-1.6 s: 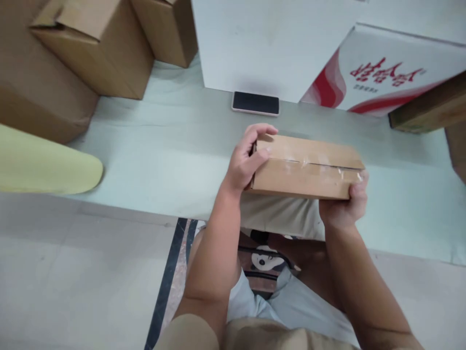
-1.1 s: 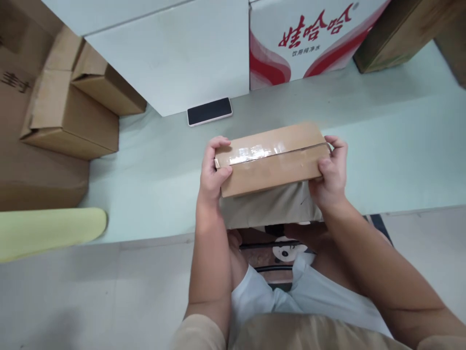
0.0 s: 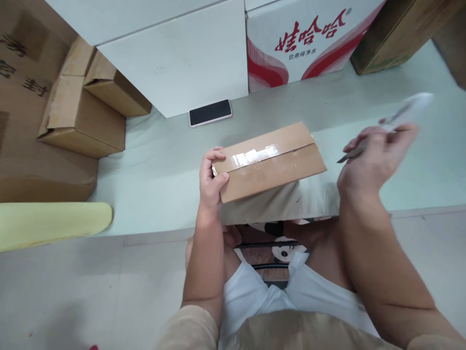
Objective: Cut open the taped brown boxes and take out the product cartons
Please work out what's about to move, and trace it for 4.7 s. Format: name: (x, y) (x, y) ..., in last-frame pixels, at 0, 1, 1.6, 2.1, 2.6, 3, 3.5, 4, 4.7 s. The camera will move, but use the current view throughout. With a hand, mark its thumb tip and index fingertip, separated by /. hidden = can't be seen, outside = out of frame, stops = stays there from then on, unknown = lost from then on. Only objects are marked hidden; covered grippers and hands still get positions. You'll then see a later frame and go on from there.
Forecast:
white utility knife: (390, 124) (297, 191) (294, 202) (316, 191) (321, 188) (332, 182) (349, 180) (357, 180) (373, 150)
left hand: (230, 175)/(221, 159) (230, 178)/(224, 161) (229, 177)/(224, 161) (230, 177)/(224, 160) (230, 177)/(224, 160) (230, 177)/(224, 160) (229, 176)/(224, 160) (229, 177)/(224, 160) (211, 180)/(217, 161)
right hand: (373, 133)/(376, 135) (262, 181)/(259, 182) (268, 201)/(260, 203) (286, 186)/(280, 195) (293, 186)/(293, 194) (304, 183)/(305, 188) (317, 180)/(319, 185) (321, 179)/(324, 184) (346, 143)/(352, 140)

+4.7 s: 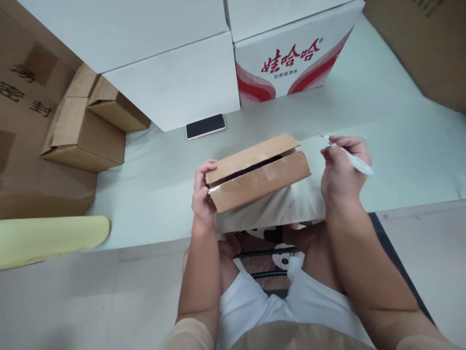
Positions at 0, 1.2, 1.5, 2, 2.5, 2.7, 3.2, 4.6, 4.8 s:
narrow taped brown cardboard box: (258, 173) (254, 178) (252, 179) (255, 184) (258, 188) (260, 192) (243, 204) (217, 221) (214, 220)
left hand: (205, 190)/(211, 172) (198, 193)/(223, 191) (197, 193)/(216, 200) (184, 191)/(195, 204) (196, 205)/(194, 205) (198, 209)/(198, 208) (200, 205)/(207, 205) (160, 200)/(177, 220) (154, 200)/(173, 221)
right hand: (326, 151)/(331, 149) (289, 200)/(270, 185) (296, 188)/(275, 190) (303, 195)/(292, 195) (328, 181)/(307, 195) (352, 174)/(328, 192) (254, 206)/(247, 214) (219, 205)/(218, 208) (218, 206)/(220, 206)

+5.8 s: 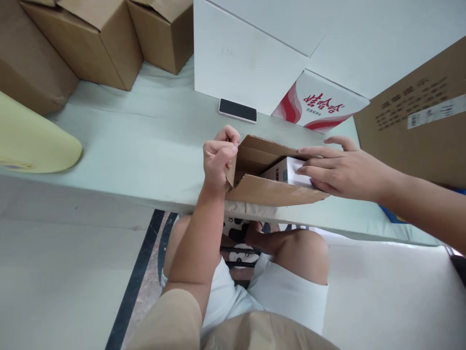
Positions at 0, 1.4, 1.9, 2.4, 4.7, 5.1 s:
narrow taped brown cardboard box: (271, 177) (260, 160) (245, 132) (242, 129) stops
white and teal product carton: (290, 172) hidden (293, 195) hidden (347, 162) (347, 145)
left hand: (239, 143)/(226, 170) (214, 131)/(212, 165) (243, 143)/(242, 162) (319, 232)/(319, 217) (291, 171)/(284, 179) (289, 170)/(276, 176)

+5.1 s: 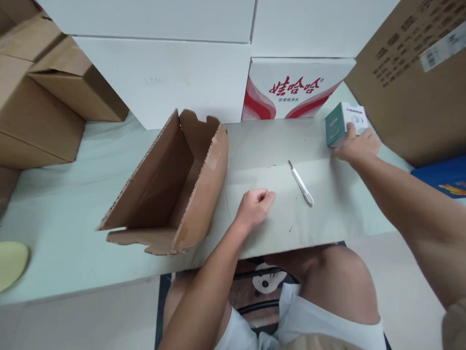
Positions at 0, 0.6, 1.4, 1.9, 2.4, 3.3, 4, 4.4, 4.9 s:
narrow taped brown cardboard box: (171, 185) (171, 185) (192, 180) (299, 164) (386, 152) (361, 99) (346, 102) stops
white and teal product carton: (347, 124) (334, 111) (315, 150) (315, 150) (315, 150) hidden hidden hidden hidden
taped brown cardboard box: (79, 83) (79, 83) (79, 83) (79, 83) (79, 83) (79, 83) (79, 83) (79, 83) (85, 109)
left hand: (275, 192)/(260, 205) (278, 200)/(264, 204) (251, 210)/(235, 215) (259, 208)/(242, 215) (262, 206)/(246, 212) (262, 191)/(248, 198) (236, 195)/(220, 207) (200, 198)/(183, 215) (173, 197)/(159, 221)
right hand: (320, 137)/(344, 124) (337, 133)/(351, 107) (232, 136)/(238, 136) unknown

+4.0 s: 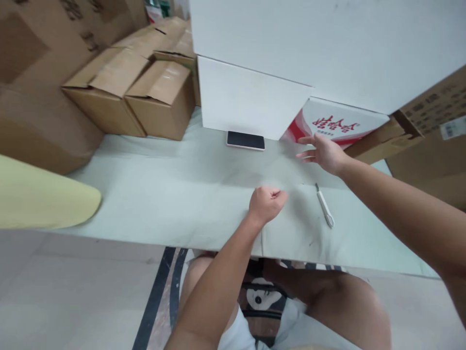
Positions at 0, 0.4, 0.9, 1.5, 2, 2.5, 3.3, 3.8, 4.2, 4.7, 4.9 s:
white utility knife: (325, 206) (325, 206) (325, 206) (325, 206) (325, 206) (326, 207) (327, 208) (369, 213) outside (429, 223) (426, 223)
taped brown cardboard box: (162, 99) (162, 99) (163, 101) (253, 168) (245, 168) (312, 188) (315, 189) (345, 216) (340, 213) (339, 206) (339, 207)
left hand: (281, 195)/(268, 201) (256, 188)/(241, 198) (239, 182)/(224, 197) (212, 175)/(211, 204) (206, 156)/(200, 159) (285, 183)/(263, 168) (291, 187)/(274, 166) (306, 207)/(293, 183) (303, 205)/(289, 184) stops
right hand: (311, 133)/(298, 141) (177, 138)/(168, 120) (167, 130)/(162, 108) (289, 190)/(287, 172) (288, 195)/(282, 178) (338, 201)/(324, 185) (323, 210)/(325, 200) unknown

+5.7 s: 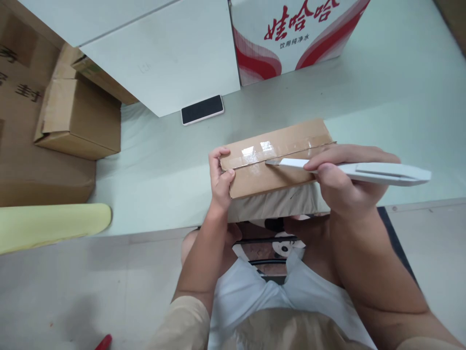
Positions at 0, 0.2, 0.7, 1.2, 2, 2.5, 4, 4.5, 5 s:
white utility knife: (351, 170) (354, 168) (365, 167) (376, 168) (402, 156) (415, 143) (439, 187) (374, 186) (360, 186)
right hand: (315, 164)/(302, 173) (317, 161)/(302, 168) (329, 161)/(314, 163) (343, 162)/(328, 164) (414, 153)/(386, 156) (414, 140)/(403, 137) (449, 176)/(371, 177) (348, 174)/(319, 177) (325, 175)/(308, 180)

